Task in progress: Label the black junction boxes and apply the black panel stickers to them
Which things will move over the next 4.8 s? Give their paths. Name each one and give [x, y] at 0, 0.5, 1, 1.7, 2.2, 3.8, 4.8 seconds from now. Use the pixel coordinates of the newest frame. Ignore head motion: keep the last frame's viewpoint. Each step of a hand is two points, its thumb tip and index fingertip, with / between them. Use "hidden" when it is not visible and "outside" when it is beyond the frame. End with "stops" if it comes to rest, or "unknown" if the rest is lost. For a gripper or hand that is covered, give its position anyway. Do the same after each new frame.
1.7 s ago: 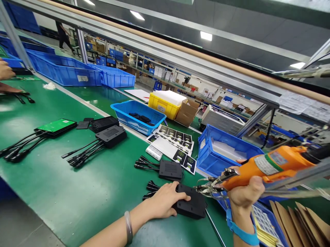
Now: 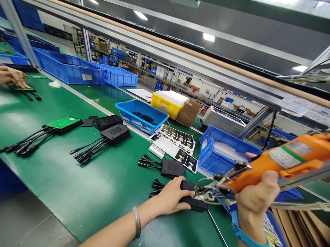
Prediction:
orange electric screwdriver: [276, 163] [259, 171] [286, 149] [227, 143] [280, 157] [275, 172] [300, 167]
black junction box with cables: [193, 194] [193, 194] [193, 194] [193, 194] [193, 194] [174, 166] [173, 166]
left hand: [190, 213]/[194, 195] [190, 210]/[193, 195] [190, 213]/[196, 195] [190, 212]/[197, 195] [190, 212]/[194, 193] [178, 190]/[185, 179] [183, 215]/[190, 193]
right hand: [270, 171]/[250, 156] [241, 177]/[230, 173] [281, 156]/[257, 140] [222, 150]/[210, 148] [288, 164]/[263, 145] [261, 178]/[247, 167] [306, 176]/[271, 158]

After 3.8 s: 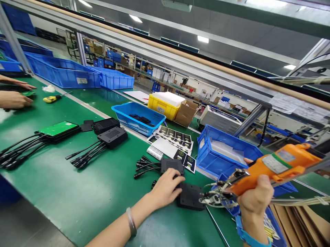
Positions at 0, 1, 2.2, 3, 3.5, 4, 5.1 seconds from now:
orange electric screwdriver: [268, 167] [290, 161] [273, 155] [231, 150] [273, 156] [259, 164] [263, 149]
left hand: [178, 190]/[184, 179] [183, 215]/[190, 193] [185, 216]/[190, 193] [184, 215]/[190, 192] [183, 214]/[190, 192] [186, 212]/[190, 193] [184, 212]/[193, 193]
right hand: [255, 174]/[242, 163] [295, 169]/[264, 154] [270, 159]/[250, 147] [225, 156]/[217, 153] [269, 163]/[252, 149] [251, 171]/[237, 163] [257, 157]/[241, 144]

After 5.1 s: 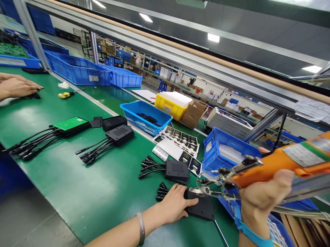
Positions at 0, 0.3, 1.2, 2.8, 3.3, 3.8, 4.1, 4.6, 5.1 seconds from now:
orange electric screwdriver: [286, 161] [243, 158] [294, 170] [277, 188] [280, 200] [307, 177] [273, 174] [262, 176] [285, 170]
right hand: [279, 170]/[257, 153] [238, 163]/[224, 157] [297, 180]/[262, 160] [270, 193]/[252, 181] [267, 205]/[251, 183] [305, 186]/[281, 166] [268, 182]/[250, 167] [254, 184]/[240, 172] [279, 180]/[257, 162]

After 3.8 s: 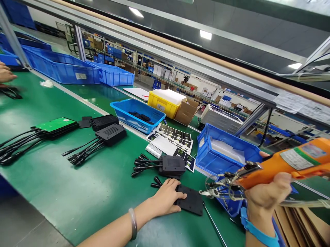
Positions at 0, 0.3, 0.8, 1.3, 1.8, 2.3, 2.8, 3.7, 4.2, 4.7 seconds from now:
orange electric screwdriver: [284, 163] [257, 164] [248, 167] [267, 159] [238, 161] [246, 165] [256, 171] hidden hidden [237, 156]
right hand: [282, 171]/[263, 155] [252, 170]/[237, 158] [240, 173]/[228, 163] [261, 167]/[243, 153] [229, 165]/[219, 158] unknown

